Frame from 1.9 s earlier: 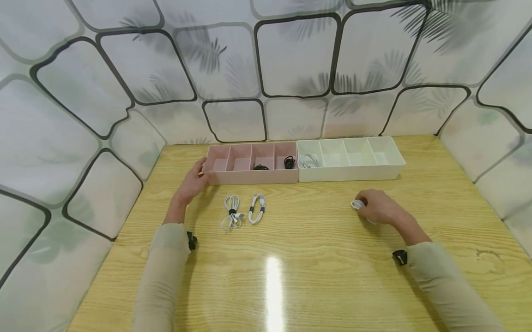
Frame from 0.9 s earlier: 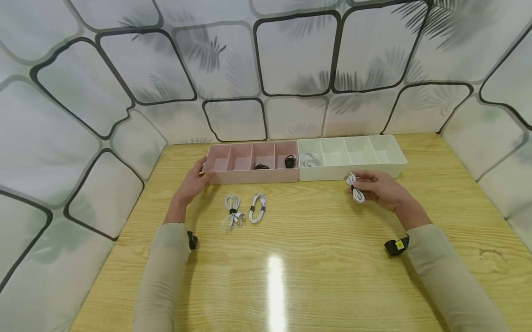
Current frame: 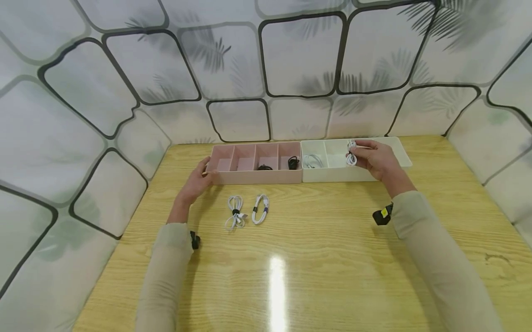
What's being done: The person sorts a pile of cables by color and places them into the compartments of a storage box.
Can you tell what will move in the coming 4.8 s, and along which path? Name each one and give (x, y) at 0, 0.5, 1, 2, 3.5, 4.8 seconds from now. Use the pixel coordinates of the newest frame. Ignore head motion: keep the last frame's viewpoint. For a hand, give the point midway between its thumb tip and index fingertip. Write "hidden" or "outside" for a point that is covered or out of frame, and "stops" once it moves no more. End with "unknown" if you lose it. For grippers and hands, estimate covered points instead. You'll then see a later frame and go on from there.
small bundled white cable: (351, 154) (350, 153) (350, 153) (331, 163) stops
right hand: (350, 145) (350, 145) (349, 145) (353, 145) (354, 149) (309, 170)

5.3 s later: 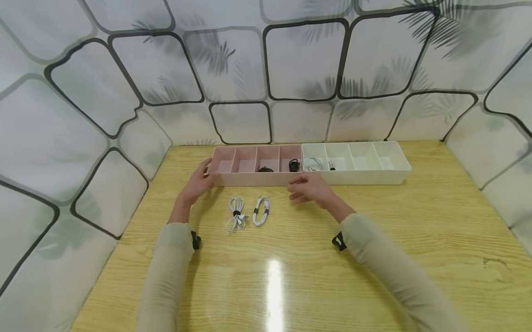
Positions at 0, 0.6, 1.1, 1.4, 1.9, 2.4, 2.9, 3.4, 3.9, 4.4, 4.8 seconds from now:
oval coiled white cable: (261, 211) (261, 211) (260, 212) (260, 212) (266, 213) (271, 209) (274, 211) (274, 209) (276, 205) (284, 197) (295, 189)
right hand: (288, 185) (271, 200) (266, 209) (267, 208) (270, 207) (272, 202) (274, 205) (274, 203) (276, 198) (284, 191) (296, 182)

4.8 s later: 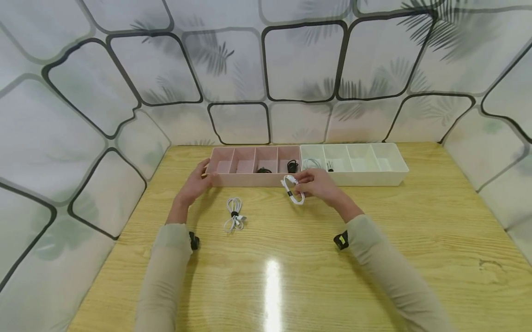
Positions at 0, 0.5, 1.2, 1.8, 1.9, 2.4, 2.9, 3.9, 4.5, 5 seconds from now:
oval coiled white cable: (293, 190) (310, 177) (334, 165) (352, 155) (355, 154) (360, 155) (358, 158) (357, 163) stops
right hand: (294, 183) (313, 171) (337, 158) (356, 150) (359, 149) (364, 150) (361, 152) (359, 154) (361, 151) (367, 149)

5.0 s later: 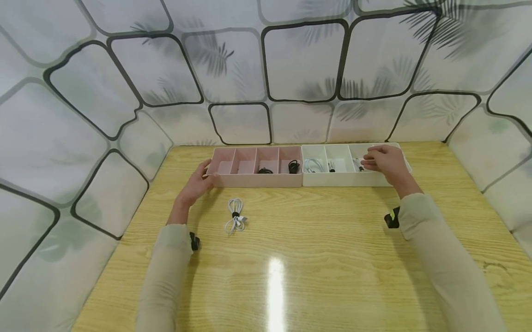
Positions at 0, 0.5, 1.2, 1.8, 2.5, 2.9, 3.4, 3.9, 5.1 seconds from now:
right hand: (369, 149) (369, 150) (356, 152) (335, 157) (306, 168) (289, 176) (269, 185) (257, 192) (237, 216)

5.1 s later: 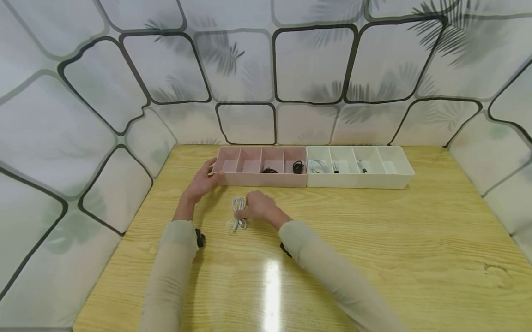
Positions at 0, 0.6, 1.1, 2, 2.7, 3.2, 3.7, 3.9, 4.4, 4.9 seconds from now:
bow-shaped white cable with black tie: (239, 214) (237, 212) (243, 211) (263, 204) (285, 194) (299, 186) (314, 179) (322, 175) (349, 166) (375, 156)
right hand: (242, 214) (239, 211) (243, 207) (260, 198) (282, 186) (298, 179) (315, 171) (323, 167) (350, 156) (377, 147)

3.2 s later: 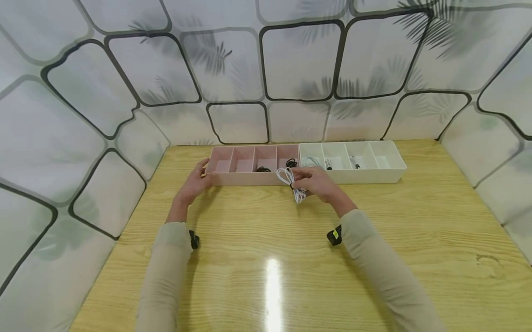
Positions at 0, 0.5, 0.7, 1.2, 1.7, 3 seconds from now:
bow-shaped white cable with black tie: (293, 184) (307, 176) (315, 172) (342, 162) (367, 151) (383, 154)
right hand: (291, 177) (307, 169) (315, 164) (341, 153) (368, 143) (384, 149)

